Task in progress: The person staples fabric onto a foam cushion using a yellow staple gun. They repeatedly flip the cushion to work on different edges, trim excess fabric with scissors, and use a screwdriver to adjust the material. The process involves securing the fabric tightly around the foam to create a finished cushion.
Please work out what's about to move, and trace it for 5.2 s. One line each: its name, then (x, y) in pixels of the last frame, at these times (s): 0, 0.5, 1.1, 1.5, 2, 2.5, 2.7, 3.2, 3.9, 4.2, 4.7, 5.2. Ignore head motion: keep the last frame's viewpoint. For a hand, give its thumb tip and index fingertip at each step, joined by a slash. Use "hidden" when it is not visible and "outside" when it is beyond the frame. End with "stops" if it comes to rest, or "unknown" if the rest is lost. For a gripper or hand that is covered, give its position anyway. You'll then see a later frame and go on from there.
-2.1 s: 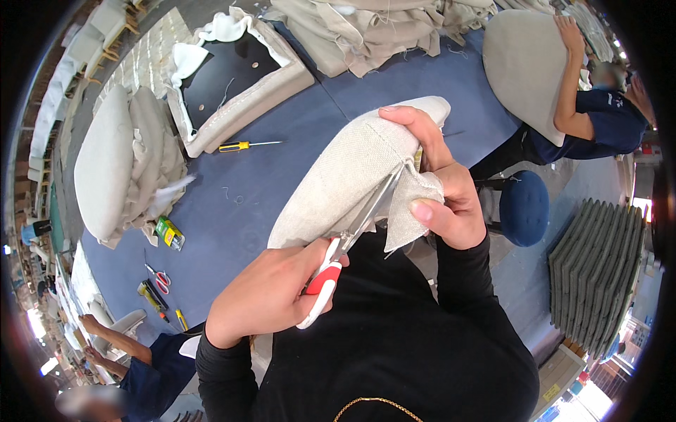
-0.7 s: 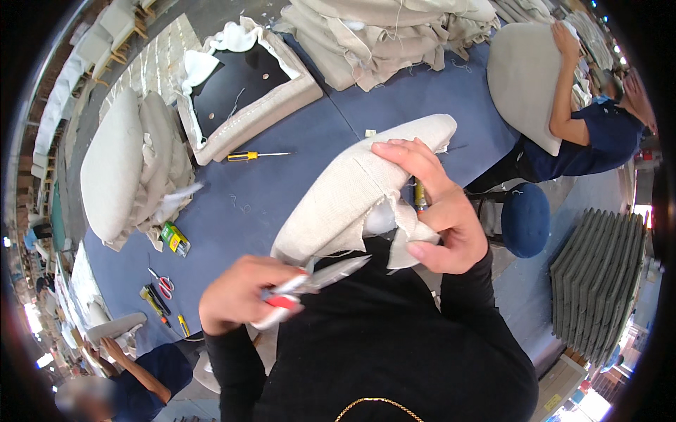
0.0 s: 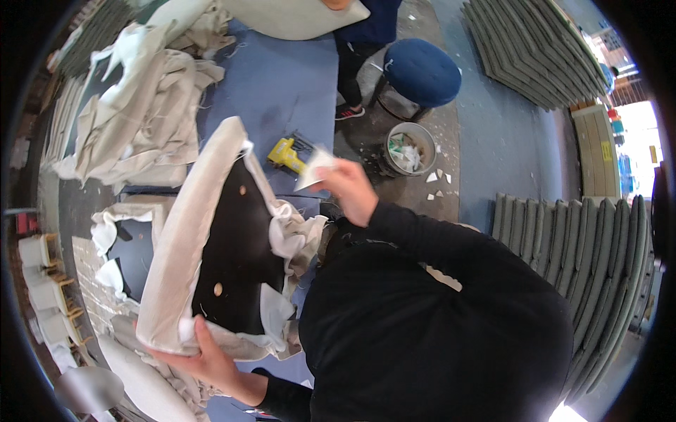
beige fabric-covered seat cushion: (217, 253) (227, 245) (187, 332) (181, 325) (182, 327) (183, 333) (174, 335) (172, 321) (183, 320) (200, 309) (199, 312) (185, 319)
yellow staple gun: (288, 156) (288, 156) (288, 156) (288, 156) (288, 156) (288, 156) (288, 156) (288, 156) (283, 161) (280, 164) (291, 157) (215, 348)
left hand: (192, 313)/(136, 327) (210, 310)/(139, 303) (226, 338)/(183, 339) (186, 314)/(190, 316) (186, 313)/(177, 327) (180, 311)/(169, 325) (181, 316)/(181, 328) (166, 321)/(175, 332) (187, 319)/(153, 314) (175, 353)/(156, 351) (184, 338)/(154, 341) (188, 322)/(142, 324)
right hand: (317, 171)/(308, 172) (362, 393)/(337, 388) (167, 299)/(144, 288) (169, 299)/(136, 287) (182, 296)/(164, 300) (172, 302)/(162, 311) (151, 334)/(130, 308) (156, 317)/(132, 298) (161, 317)/(139, 303) (275, 165)/(269, 146) (286, 154)/(291, 145) (231, 325)/(227, 311)

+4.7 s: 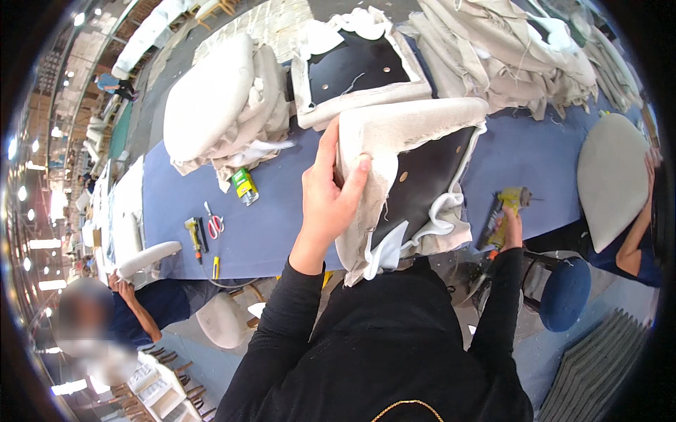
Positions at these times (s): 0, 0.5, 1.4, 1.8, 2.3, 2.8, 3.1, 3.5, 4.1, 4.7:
beige fabric-covered seat cushion: (407, 179) (420, 175) (409, 163) (418, 181) (387, 192) (387, 187) (383, 188) (381, 192) (380, 190) (427, 163)
yellow staple gun: (505, 214) (461, 240) (472, 229) (500, 193) stops
left hand: (363, 161)/(338, 118) (411, 176)/(389, 113) (384, 189)/(356, 145) (410, 260)/(411, 220) (366, 216)/(344, 181) (370, 223)/(347, 184) (341, 224)/(318, 191) (331, 220)/(308, 191) (310, 191)/(303, 196) (336, 172)/(355, 179)
right hand: (502, 206)/(507, 207) (459, 245)/(436, 221) (452, 242)/(443, 246) (486, 215)/(501, 193) (477, 225)/(459, 228) (460, 224)/(446, 232) (434, 231)/(451, 230) (469, 226)/(461, 226) (469, 207)/(459, 206) (515, 192)/(492, 168)

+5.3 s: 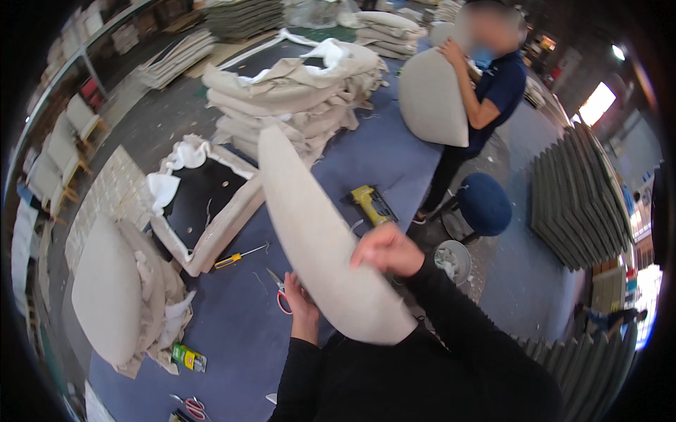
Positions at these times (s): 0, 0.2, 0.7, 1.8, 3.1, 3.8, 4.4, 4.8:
beige fabric-covered seat cushion: (322, 248) (290, 268) (278, 274) (274, 260) (281, 260) (285, 243) (288, 252) (272, 267)
yellow staple gun: (372, 206) (372, 206) (365, 201) (333, 207) (347, 215) (334, 191) (336, 202) (332, 202)
left hand: (286, 268)/(301, 260) (289, 269)/(247, 220) (200, 222)/(216, 225) (244, 184)/(258, 174) (253, 204)/(256, 208) (273, 211)/(255, 158) (272, 228)/(250, 162) (233, 205)/(241, 222)
right hand: (364, 253)/(350, 266) (332, 314)/(314, 318) (365, 224)/(365, 207) (321, 235)/(310, 207) (343, 235)/(327, 207) (332, 233)/(311, 189) (329, 251)/(307, 201) (326, 240)/(305, 195)

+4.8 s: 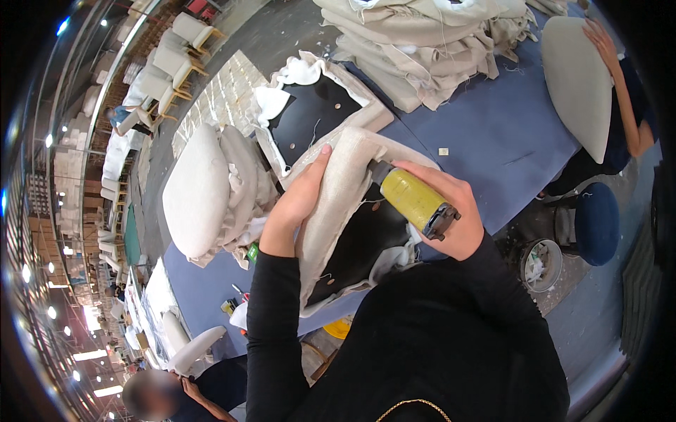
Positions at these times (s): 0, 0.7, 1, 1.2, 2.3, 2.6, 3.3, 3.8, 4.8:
beige fabric-covered seat cushion: (354, 216) (366, 214) (363, 221) (365, 223) (363, 216) (360, 226) (370, 160) (370, 171) (383, 158)
yellow staple gun: (414, 199) (408, 198) (395, 207) (390, 214) (391, 235) (438, 238) (380, 256) (381, 244) (374, 255)
left hand: (324, 147)/(337, 159) (354, 180)/(350, 123) (351, 187)/(349, 122) (352, 192)/(347, 123) (346, 217)/(336, 135) (340, 227)/(325, 167) (317, 167)/(328, 158) (324, 227)/(311, 174) (332, 242)/(324, 178)
right hand: (409, 218)/(399, 164) (406, 220)/(394, 166) (401, 230)/(382, 180) (394, 234)/(376, 185) (388, 253)/(379, 200) (434, 256)/(427, 210) (376, 261)/(367, 226) (374, 253)/(368, 218) (372, 268)/(360, 224)

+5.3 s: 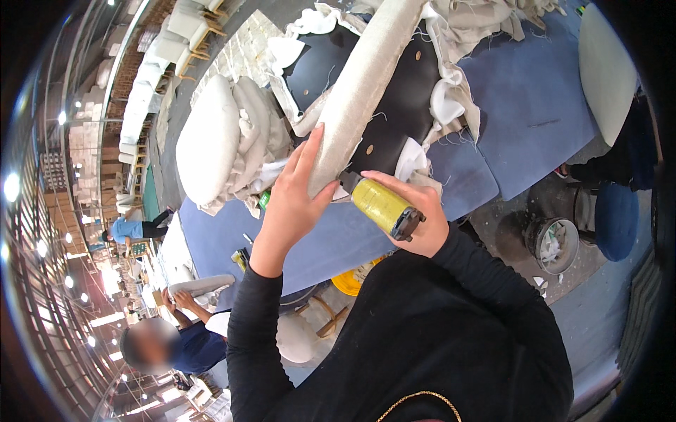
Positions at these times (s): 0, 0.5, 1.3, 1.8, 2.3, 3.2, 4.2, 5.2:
beige fabric-covered seat cushion: (382, 105) (382, 97) (380, 107) (380, 106) (381, 108) (403, 125) (455, 179) (447, 165)
yellow staple gun: (382, 207) (375, 215) (362, 224) (363, 227) (359, 225) (467, 179) stops
left hand: (331, 185)/(320, 125) (326, 189)/(315, 127) (322, 199)/(319, 127) (322, 207)/(317, 130) (325, 208)/(315, 134) (410, 190)/(394, 137) (390, 164)/(396, 164) (392, 174)/(368, 163)
right hand: (381, 220)/(367, 172) (370, 231)/(361, 178) (364, 234)/(352, 188) (363, 240)/(351, 192) (366, 240)/(348, 197) (436, 96)/(408, 87) (504, 104)/(502, 80) (535, 204)/(522, 204)

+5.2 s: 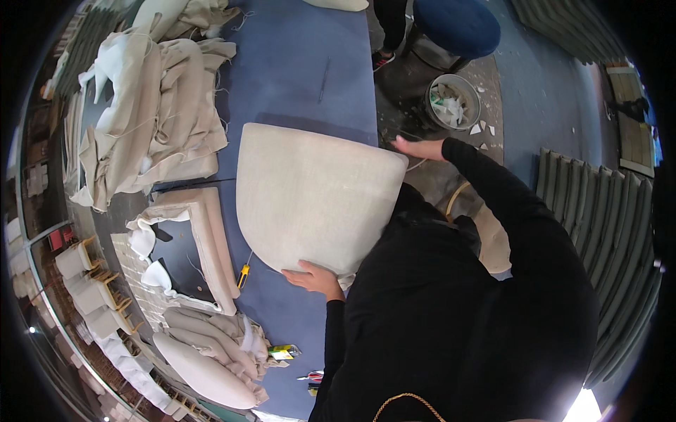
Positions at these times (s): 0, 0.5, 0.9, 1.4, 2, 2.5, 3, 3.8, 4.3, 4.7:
beige fabric-covered seat cushion: (317, 198) (317, 192) (306, 192) (314, 193) (317, 189) (314, 198) (245, 300) (250, 369) (259, 372) (255, 368)
yellow staple gun: (329, 223) (329, 223) (329, 223) (329, 223) (329, 223) (329, 223) (329, 223) (329, 223) (339, 179) (290, 389)
left hand: (299, 260)/(282, 270) (302, 259)/(283, 268) (308, 259)/(288, 268) (305, 259)/(285, 268) (301, 257)/(281, 265) (294, 262)/(278, 264) (288, 313)/(285, 294) (297, 396)/(265, 399) (305, 394)/(271, 397) (306, 392)/(269, 395)
right hand: (396, 134)/(391, 140) (408, 132)/(391, 116) (342, 128)/(332, 121) (308, 124)/(303, 126) (411, 101)/(386, 120) (366, 128)/(356, 141) (336, 348)/(269, 321) (327, 325)/(305, 337) (360, 167)/(337, 157) (331, 344)/(312, 334)

